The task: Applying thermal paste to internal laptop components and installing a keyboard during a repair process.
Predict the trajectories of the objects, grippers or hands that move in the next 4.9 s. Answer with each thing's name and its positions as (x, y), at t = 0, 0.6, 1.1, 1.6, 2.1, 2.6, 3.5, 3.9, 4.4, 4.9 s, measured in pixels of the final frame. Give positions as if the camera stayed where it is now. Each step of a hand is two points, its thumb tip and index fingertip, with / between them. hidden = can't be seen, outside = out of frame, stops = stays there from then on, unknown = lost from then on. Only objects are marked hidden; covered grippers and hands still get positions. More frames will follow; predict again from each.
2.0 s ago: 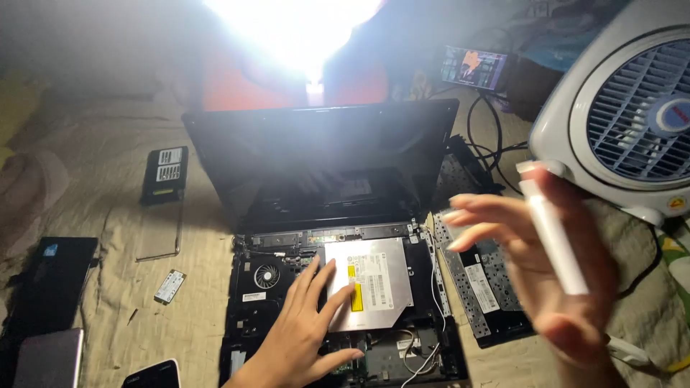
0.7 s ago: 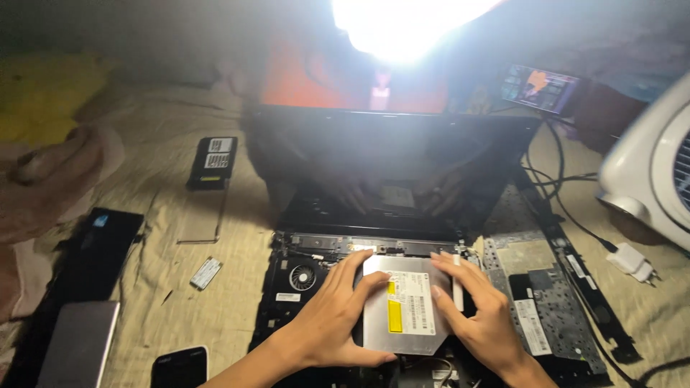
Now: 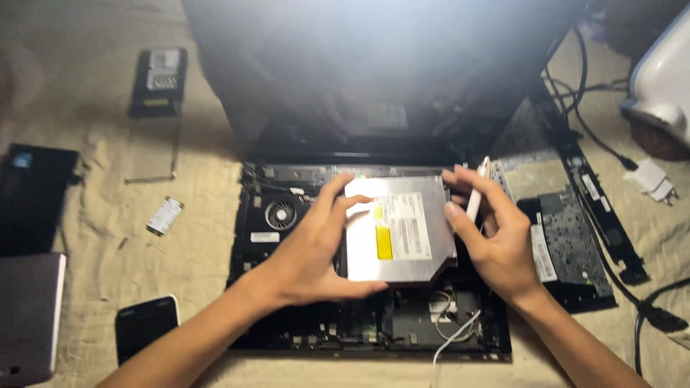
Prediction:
left hand: (377, 286)/(367, 199) (379, 289)/(374, 199) (386, 287)/(393, 202) (380, 287)/(381, 195) (380, 290)/(380, 199) (379, 289)/(379, 195) (375, 291)/(381, 202) (374, 292)/(372, 190) (372, 289)/(369, 189) (374, 291)/(366, 201)
right hand: (450, 215)/(454, 171) (456, 204)/(458, 163) (450, 202)/(452, 161) (443, 206)/(443, 168) (441, 208)/(441, 168) (442, 210)/(445, 168) (437, 217)/(452, 163) stops

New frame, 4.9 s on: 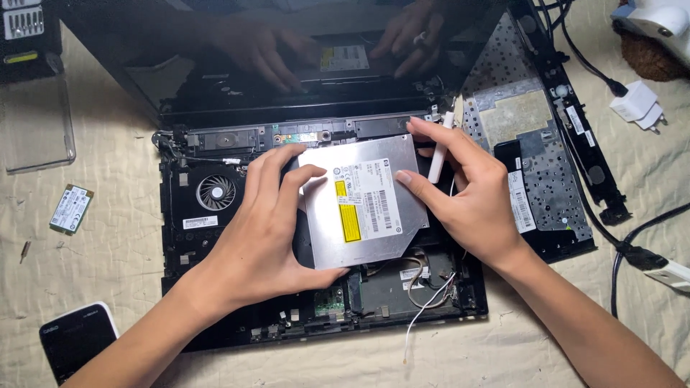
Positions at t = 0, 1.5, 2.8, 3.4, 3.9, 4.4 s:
silver optical drive with yellow label: (362, 202) (365, 202) (351, 187) (353, 187) (360, 201) (356, 207)
white pen-style screwdriver: (441, 149) (420, 165) (462, 174) (457, 181) (428, 159) (424, 160)
left hand: (339, 270)/(320, 172) (351, 268)/(366, 191) (329, 249)/(338, 196) (331, 241)/(326, 203) (334, 245)/(340, 232) (318, 269)/(354, 222)
right hand: (403, 181)/(411, 124) (397, 235)/(404, 131) (423, 204)/(417, 184) (423, 209)/(417, 194) (442, 220)/(398, 167) (417, 214)/(399, 165)

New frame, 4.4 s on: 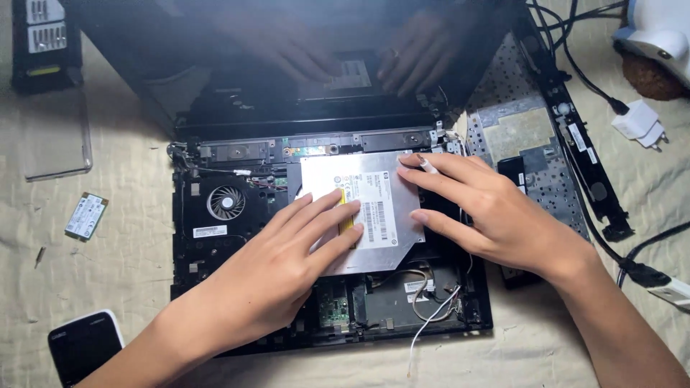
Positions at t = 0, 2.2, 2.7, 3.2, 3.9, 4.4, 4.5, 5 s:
silver optical drive with yellow label: (361, 212) (356, 199) (355, 198) (358, 206) stops
white pen-style screwdriver: (428, 166) hidden hidden (460, 140) (475, 90) (542, 105) (526, 84) (437, 140)
left hand: (322, 272)/(359, 227) (332, 246)/(341, 232) (331, 244)/(339, 231) (312, 236)/(323, 202) (192, 170)/(197, 162) (236, 147)/(236, 135) (238, 148)/(235, 131) (232, 144)/(232, 124)
right hand: (421, 219)/(403, 171) (641, 148)/(626, 132) unknown

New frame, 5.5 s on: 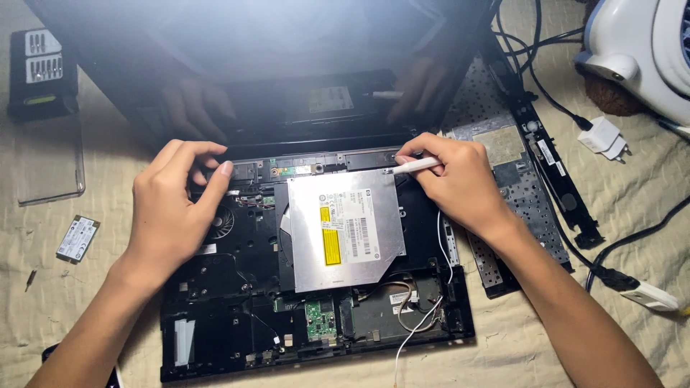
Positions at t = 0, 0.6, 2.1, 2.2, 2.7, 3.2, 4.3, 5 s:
white pen-style screwdriver: (418, 165) (400, 170) (355, 266) (355, 264) (350, 254) (352, 242) stops
left hand: (224, 170)/(222, 153) (229, 187)/(214, 142) (318, 280)/(314, 271) (314, 281)/(314, 271) (303, 269)/(306, 260) (305, 261)/(305, 252) (307, 267)/(306, 258) (309, 265)/(306, 257)
right hand: (416, 167)/(401, 157) (415, 169)/(407, 160) (332, 276)/(327, 283) (328, 276)/(327, 281) (336, 264)/(323, 260) (363, 245)/(360, 240) (350, 246)/(347, 246) (348, 241)/(346, 246)

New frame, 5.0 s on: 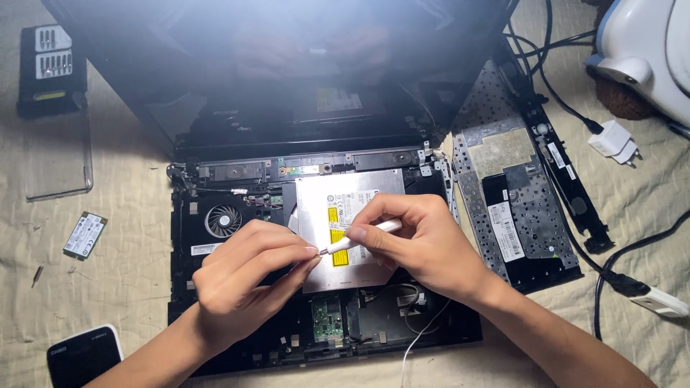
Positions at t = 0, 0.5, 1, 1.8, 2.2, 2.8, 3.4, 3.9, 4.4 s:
white pen-style screwdriver: (362, 236) (362, 236) (362, 242) (361, 242) (432, 254) (426, 258) (427, 259) (411, 262) hidden
left hand: (315, 260)/(313, 252) (313, 258)/(313, 250) (309, 267)/(315, 257) (329, 272)/(315, 247) (352, 306)/(360, 260) (355, 315)/(360, 276) (354, 314)/(360, 275) (347, 308)/(360, 274) (338, 296)/(376, 255)
right hand: (354, 236)/(351, 242) (352, 237)/(350, 241) (353, 237)/(351, 252) (358, 234)/(355, 241) (436, 269)/(435, 256) (435, 274)/(446, 267) (427, 273)/(450, 273) (409, 270)/(404, 243) (411, 273)/(415, 258)

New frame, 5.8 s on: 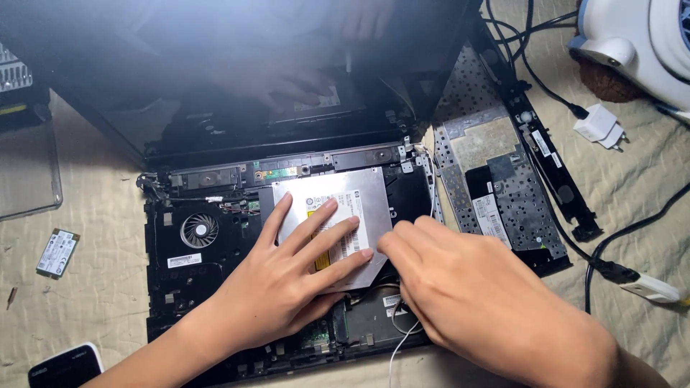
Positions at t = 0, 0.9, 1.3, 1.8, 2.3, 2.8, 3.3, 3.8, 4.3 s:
white pen-style screwdriver: hidden hidden (394, 254) (393, 253) (393, 252) (406, 213) (419, 176) (432, 140) (428, 138)
right hand: (407, 280)/(396, 255) (411, 281)/(397, 259) (385, 268)/(404, 253) (386, 268)/(413, 260) (396, 263)/(419, 270) (402, 261)/(416, 267) (403, 256)/(411, 265) (422, 136)/(412, 142) (416, 137)/(411, 142)

